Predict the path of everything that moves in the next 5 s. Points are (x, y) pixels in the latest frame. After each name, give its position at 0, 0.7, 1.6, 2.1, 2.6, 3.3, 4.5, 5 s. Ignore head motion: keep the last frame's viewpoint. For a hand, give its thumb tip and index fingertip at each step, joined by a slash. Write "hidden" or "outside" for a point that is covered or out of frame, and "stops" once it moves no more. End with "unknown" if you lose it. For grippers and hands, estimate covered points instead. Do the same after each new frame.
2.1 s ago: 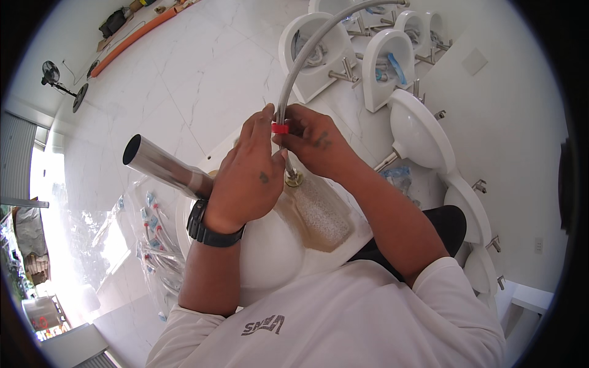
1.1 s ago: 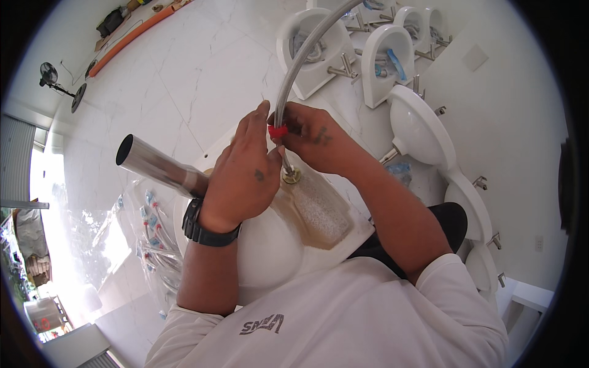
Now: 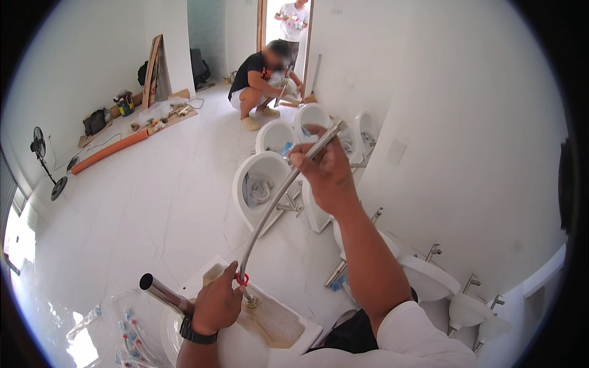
braided hose with red fitting: (274, 202) (259, 218) (281, 204) (271, 189) (255, 184) (261, 180) (262, 189) (262, 195)
left hand: (242, 290)/(234, 263) (245, 290)/(236, 266) (247, 292)/(233, 272) (247, 297)/(243, 278) (248, 297)/(239, 269) (248, 297)/(238, 269) (247, 297)/(241, 268) (245, 296)/(243, 266)
right hand: (296, 157)/(306, 134) (270, 183)/(276, 164) (235, 266)/(233, 260) (227, 278)/(232, 259) outside (280, 295)/(272, 276) (245, 301)/(248, 294) (252, 301)/(254, 296)

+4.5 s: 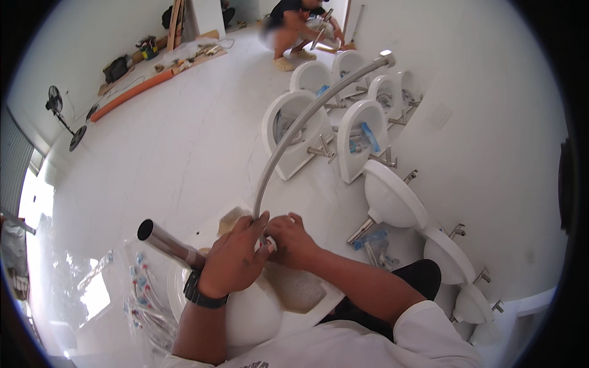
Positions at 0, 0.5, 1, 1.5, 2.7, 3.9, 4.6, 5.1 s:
braided hose with red fitting: (299, 124) (307, 125) (302, 127) (293, 129) (292, 132) (289, 133) (297, 126) (307, 123)
right hand: (264, 252)/(268, 243) (272, 252)/(274, 247) (271, 253)/(275, 249) (279, 255)/(267, 247) (277, 251)/(268, 250) (273, 255)/(271, 246) (269, 256)/(275, 246) (265, 251)/(277, 246)

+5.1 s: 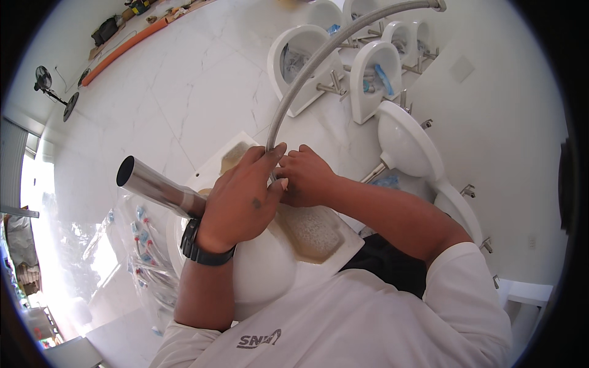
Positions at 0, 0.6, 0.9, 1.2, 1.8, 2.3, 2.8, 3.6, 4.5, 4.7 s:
white ceramic sink with faucet: (276, 239) (276, 239) (276, 239) (276, 239) (276, 239) (276, 239) (263, 231) (261, 233) (149, 306) (156, 335)
braided hose with red fitting: (322, 53) (306, 51) (293, 76) (288, 101) (334, 72) (356, 81) hidden hidden hidden hidden
left hand: (280, 184)/(281, 147) (285, 186)/(287, 150) (283, 184)/(284, 153) (282, 182)/(286, 153) (278, 179)/(285, 150) (272, 182)/(276, 160) (209, 221)/(164, 217) (182, 194)/(184, 183) (92, 133)/(133, 117) (102, 112)/(150, 96)
right hand: (275, 191)/(288, 185) (280, 195)/(287, 186) (286, 195)/(291, 188) (287, 194)/(295, 189) (286, 193)/(294, 188) (294, 195)/(297, 171) (309, 216)/(299, 198) (300, 226)/(297, 185) outside unknown

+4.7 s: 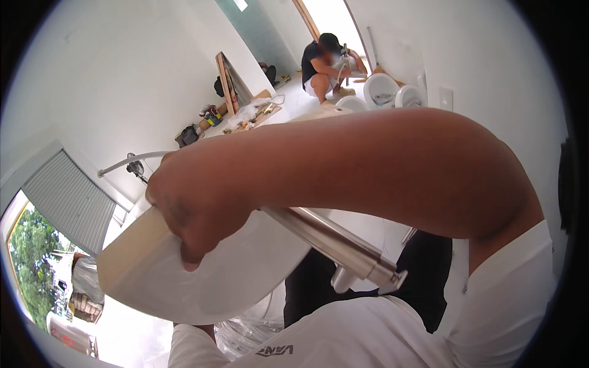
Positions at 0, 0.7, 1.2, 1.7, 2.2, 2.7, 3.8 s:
white ceramic sink with faucet: (221, 262) (329, 250) (334, 246) (340, 235) (335, 233) (335, 231) (343, 228)
left hand: (216, 189)/(238, 186) (283, 185)/(301, 184) (229, 203)/(264, 194) (281, 201)/(282, 190) (284, 198)/(286, 190) (284, 199)/(286, 191) (276, 204)/(280, 195)
right hand: (200, 264)/(195, 223) (277, 234)/(291, 204) (287, 210)/(304, 193) (292, 165)/(301, 165) (350, 165)/(327, 182) (351, 164)/(329, 182) (406, 223)/(427, 191)

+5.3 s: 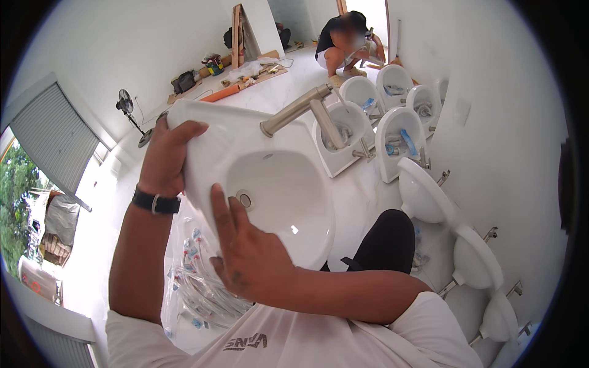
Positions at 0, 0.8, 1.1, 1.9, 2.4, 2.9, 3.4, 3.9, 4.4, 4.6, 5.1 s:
white ceramic sink with faucet: (258, 189) (273, 170) (286, 167) (329, 180) (339, 207) (346, 219) (347, 219) (347, 218) (350, 213) stops
left hand: (200, 122)/(193, 113) (218, 95)/(219, 101) (240, 86)/(242, 91) (326, 121)/(326, 129) (332, 161)/(333, 171) (334, 175)/(336, 183) (335, 181)/(336, 187) (333, 180)/(335, 185) (333, 172)/(339, 181) (329, 170)/(336, 179) (325, 172)/(324, 175)
right hand: (216, 268)/(226, 195) (315, 229)/(324, 208) (315, 232)/(323, 208) (351, 208)/(358, 190) (358, 208)/(367, 196) (355, 212)/(362, 200) (352, 212)/(359, 199) (345, 209)/(353, 198) (343, 205)/(352, 194) (339, 206)/(349, 195) (328, 210)/(335, 198)

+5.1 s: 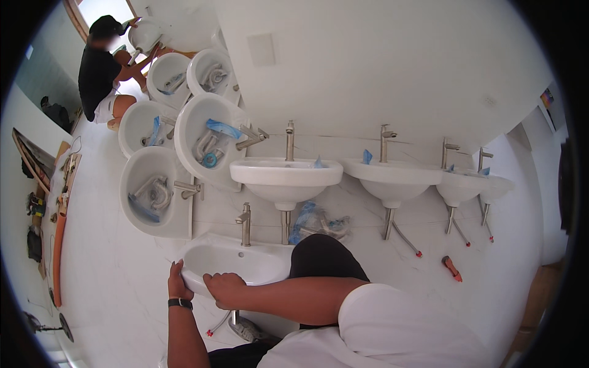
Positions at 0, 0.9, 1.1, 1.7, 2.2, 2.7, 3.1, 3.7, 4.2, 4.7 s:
white ceramic sink with faucet: (235, 265) (238, 274) (237, 273) (237, 272) (237, 273) (231, 288) stops
plastic bag of drain parts: (320, 224) (320, 224) (320, 224) (301, 222) (276, 220) (229, 257) (221, 260) hidden hidden hidden
left hand: (180, 261)/(183, 256) (194, 283)/(178, 280) (196, 283)/(179, 281) (199, 282)/(182, 281) (202, 276)/(187, 280) (187, 295)/(179, 292) outside/(150, 358) outside outside/(249, 367) outside
right hand: (222, 301)/(214, 282) (295, 198)/(301, 188) (323, 236)/(323, 214) (335, 246)/(329, 231) (311, 228)/(286, 205) (259, 266)/(247, 261) (249, 265)/(237, 247) (267, 248)/(258, 232) (293, 237)/(286, 222) (239, 268)/(225, 249)

